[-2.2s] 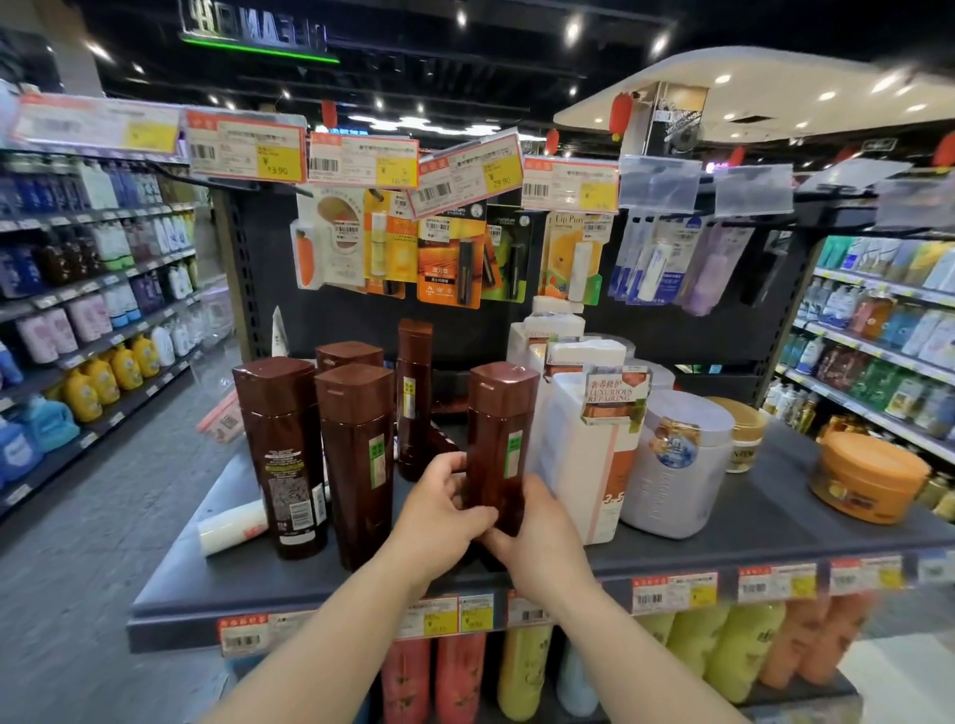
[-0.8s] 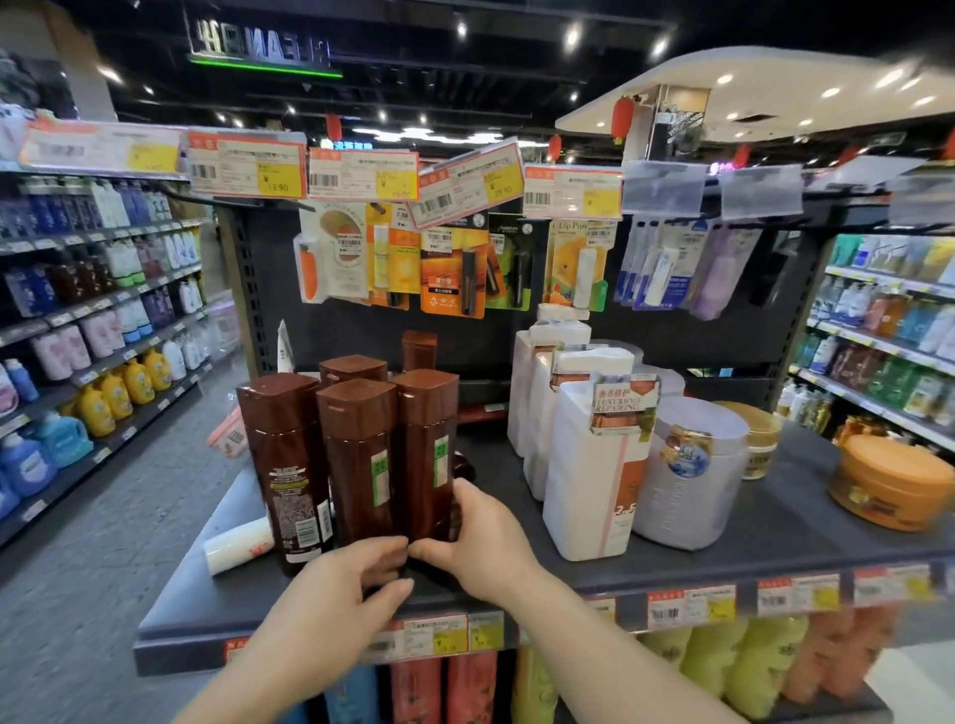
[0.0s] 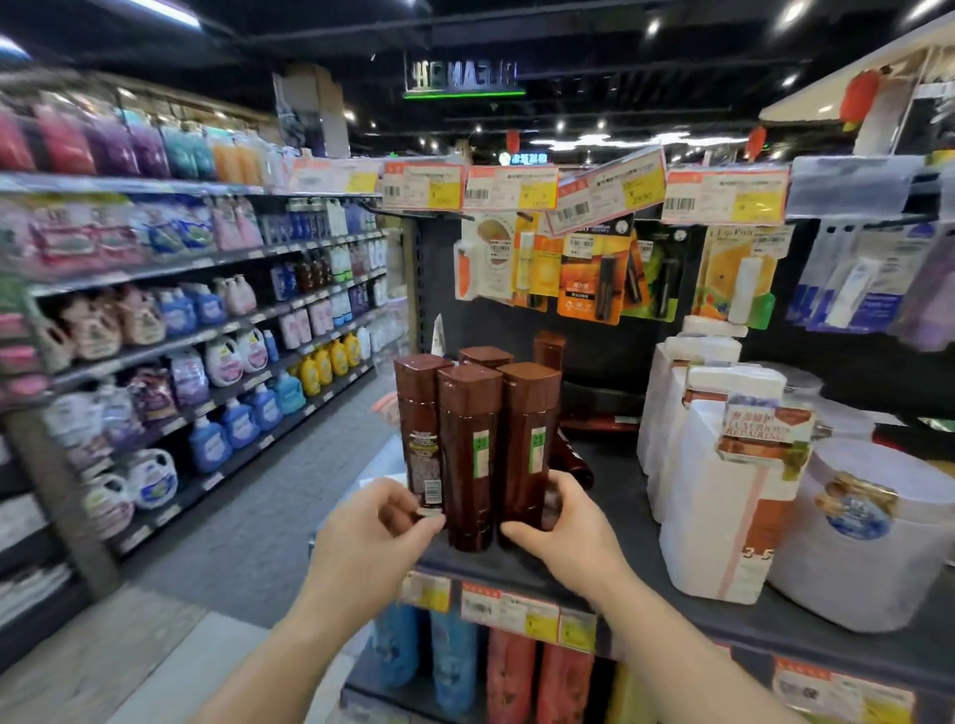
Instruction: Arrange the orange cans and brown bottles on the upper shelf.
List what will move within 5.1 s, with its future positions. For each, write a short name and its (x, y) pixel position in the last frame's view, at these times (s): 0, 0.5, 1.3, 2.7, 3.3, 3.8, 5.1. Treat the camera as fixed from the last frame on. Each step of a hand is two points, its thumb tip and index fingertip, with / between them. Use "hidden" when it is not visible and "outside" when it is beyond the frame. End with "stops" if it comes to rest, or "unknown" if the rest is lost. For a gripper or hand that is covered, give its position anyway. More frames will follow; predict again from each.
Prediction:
brown bottle with green sticker: (527, 445) (518, 453) (518, 453) (474, 456) (440, 451) stops
brown bottle with green sticker: (470, 455) (470, 455) (470, 455) (407, 443) (392, 438) stops
brown bottle with barcode label: (421, 430) (409, 439) (369, 376) (381, 351) stops
brown bottle with yellow sticker: (549, 352) (549, 352) (549, 352) (549, 352) (549, 352) (549, 352) (520, 405)
left hand: (441, 518)/(418, 516) (454, 409)/(447, 330) (383, 335)/(388, 274) (420, 489)/(419, 440) (403, 486)/(398, 426) (479, 521)/(479, 489) (576, 558)/(580, 523)
right hand: (500, 526)/(528, 472) (479, 409)/(524, 330) (469, 430)/(571, 354) (445, 532)/(463, 497) (421, 527)/(438, 494) (546, 509)/(563, 480) (505, 441)/(518, 420)

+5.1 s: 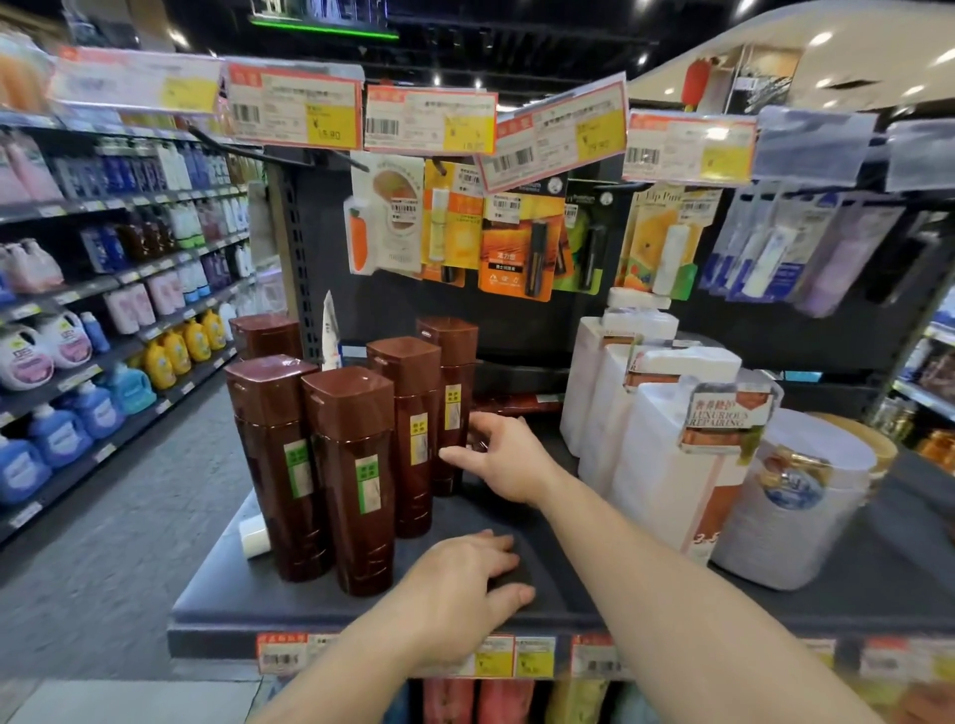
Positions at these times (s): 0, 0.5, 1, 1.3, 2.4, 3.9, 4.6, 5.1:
brown bottle with yellow sticker: (449, 400) (450, 349) stops
brown bottle with green sticker: (486, 458) (486, 458) (490, 441) (496, 446) (535, 448) (465, 450) (442, 448) (442, 448)
left hand: (534, 575)/(528, 529) (540, 586)/(531, 512) (530, 572)/(516, 508) (531, 573)/(515, 508) (519, 548)/(507, 494) (546, 614)/(534, 593) (538, 592)/(532, 574) (504, 575)/(501, 552)
right hand: (435, 445)/(445, 415) (442, 450)/(443, 411) (482, 462)/(497, 422) (482, 453)/(520, 440) (495, 520)/(518, 464) (470, 553)/(472, 508) (482, 537)/(475, 487) (492, 471)/(496, 441)

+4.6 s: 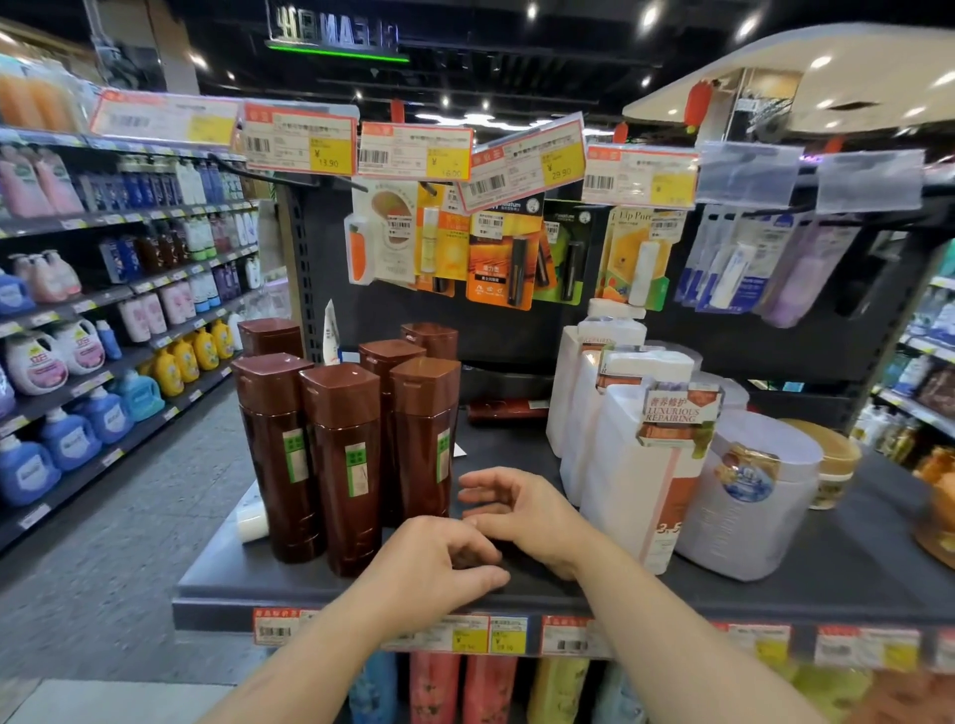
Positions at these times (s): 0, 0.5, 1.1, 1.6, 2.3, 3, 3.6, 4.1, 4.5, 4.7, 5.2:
brown bottle with green sticker: (509, 409) (509, 409) (509, 409) (509, 409) (509, 409) (509, 409) (508, 408) (507, 397) (510, 393) (504, 396) (499, 392)
left hand: (511, 573)/(507, 558) (480, 557)/(478, 536) (521, 525)/(515, 486) (533, 507)/(507, 467) (502, 535)/(491, 498) (494, 555)/(494, 505) (491, 558)/(488, 502) (490, 567)/(489, 507) stops
right hand: (464, 526)/(459, 480) (478, 467)/(483, 440) (502, 447)/(504, 434) (515, 514)/(523, 460) (490, 455)/(503, 428) (492, 411)/(527, 401) (493, 397)/(523, 401) (494, 380)/(533, 388) (483, 384)/(527, 384) (485, 383)/(521, 384) (484, 383)/(514, 377)

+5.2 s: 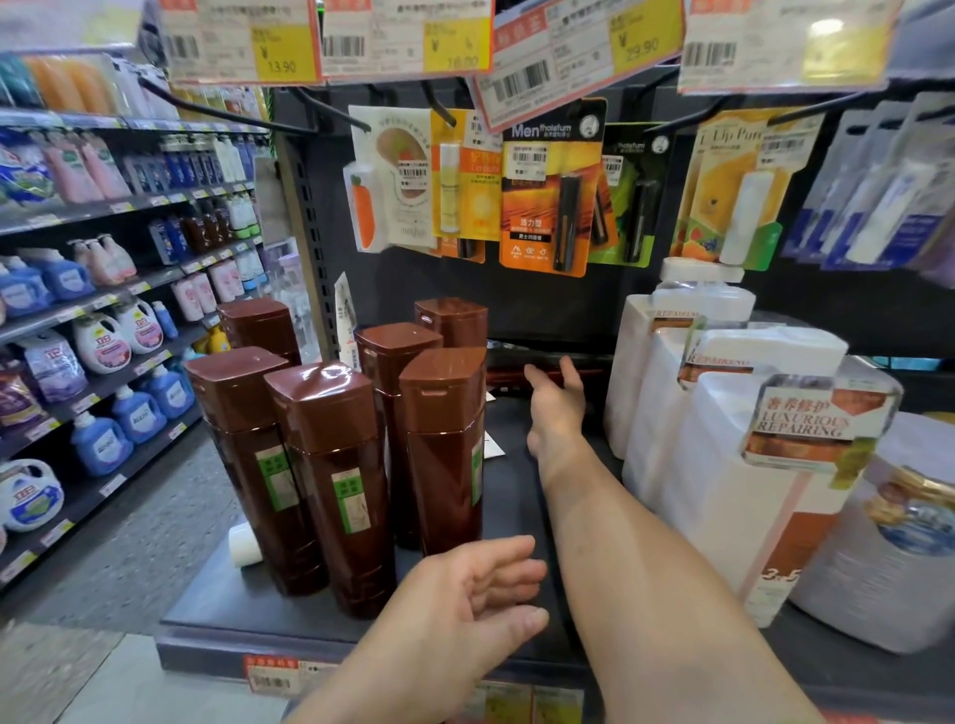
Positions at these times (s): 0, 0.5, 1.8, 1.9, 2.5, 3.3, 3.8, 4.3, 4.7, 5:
brown bottle with green sticker: (543, 378) (543, 379) (570, 434) (569, 434) (559, 457) (576, 427) (578, 423) (586, 417) stops
left hand: (534, 620)/(532, 539) (531, 615)/(528, 536) (539, 599)/(526, 520) (540, 599)/(524, 518) (559, 596)/(513, 502) (606, 518)/(558, 475) (603, 516)/(561, 462) (610, 512)/(576, 461) (603, 508)/(574, 463) (603, 503)/(573, 461)
right hand: (526, 368)/(562, 359) (522, 369)/(565, 361) (549, 460)/(617, 371) (549, 472)/(619, 372) (553, 520)/(558, 440) (586, 555)/(607, 467) (602, 585)/(610, 568) (596, 664)/(554, 535) (566, 643)/(578, 629) (565, 627)/(575, 646)

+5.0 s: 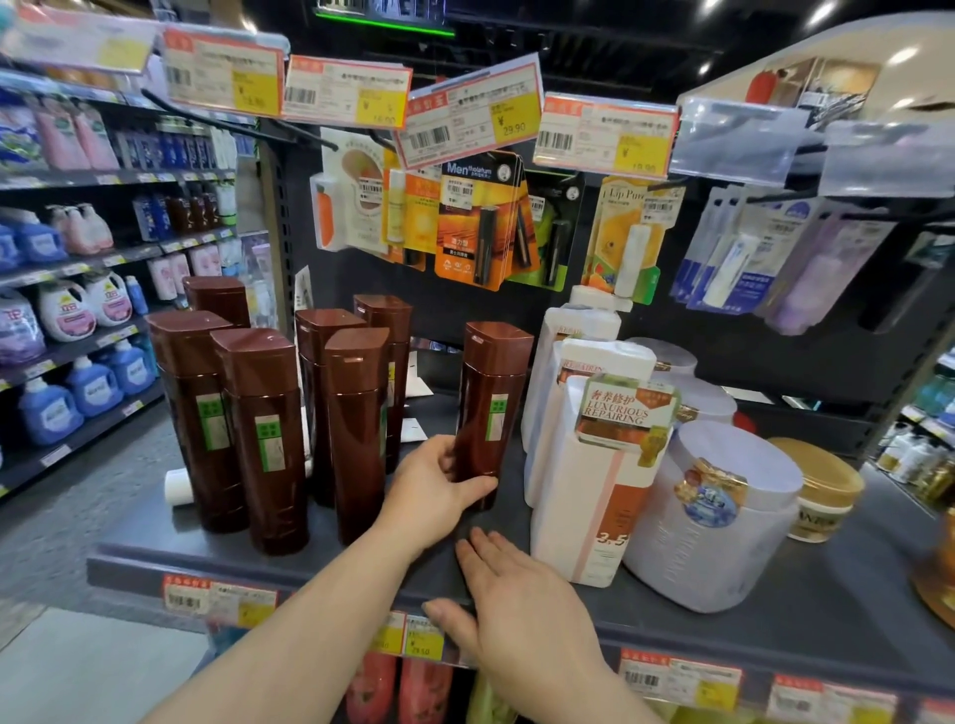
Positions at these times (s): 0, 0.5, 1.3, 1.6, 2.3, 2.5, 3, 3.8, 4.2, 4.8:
brown bottle with green sticker: (357, 433) (357, 433) (357, 433) (357, 433) (357, 433) (357, 433) (357, 433) (357, 433) (357, 433) (389, 430)
brown bottle with green sticker: (489, 411) (497, 409) (504, 404) (505, 394) (504, 385) (504, 385) (505, 380) (513, 313) stops
left hand: (495, 480)/(476, 443) (501, 480)/(480, 442) (505, 475)/(487, 443) (505, 457)/(484, 427) (504, 443)/(481, 415) (504, 443)/(481, 416) (505, 439)/(482, 414) (465, 483)/(443, 435) (377, 510)/(337, 478) (397, 490)/(368, 462)
right hand: (436, 565)/(455, 597) (405, 612)/(450, 513) (562, 425)/(590, 328) (553, 422)/(589, 328) (553, 424)/(590, 330) (550, 427)/(590, 331) (556, 424)/(589, 329) (563, 426)/(595, 326) stops

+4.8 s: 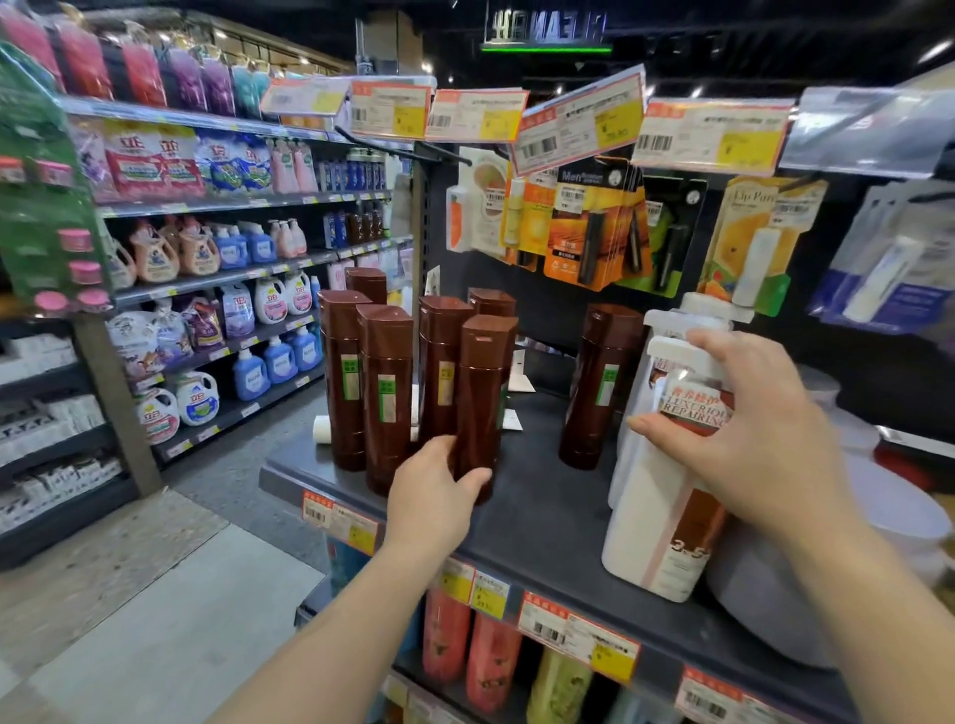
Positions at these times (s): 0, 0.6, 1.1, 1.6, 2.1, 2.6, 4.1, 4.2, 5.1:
brown bottle with green sticker: (388, 399) (388, 399) (388, 399) (388, 399) (388, 399) (401, 393) (627, 441) stops
brown bottle with green sticker: (346, 379) (346, 379) (346, 379) (346, 379) (346, 379) (346, 379) (346, 379) (368, 386) (569, 445)
brown bottle with green sticker: (482, 406) (588, 410) (594, 410) (587, 407) stops
left hand: (484, 461)/(463, 434) (573, 487)/(564, 447) (579, 482)/(575, 442) (506, 480)/(491, 439) (386, 454)/(360, 428) (407, 460)/(379, 436) unknown
right hand: (638, 417)/(686, 328) (633, 414)/(685, 327) (634, 409)/(689, 326) (644, 417)/(699, 330) (634, 412)/(689, 327) (614, 412)/(684, 331) unknown

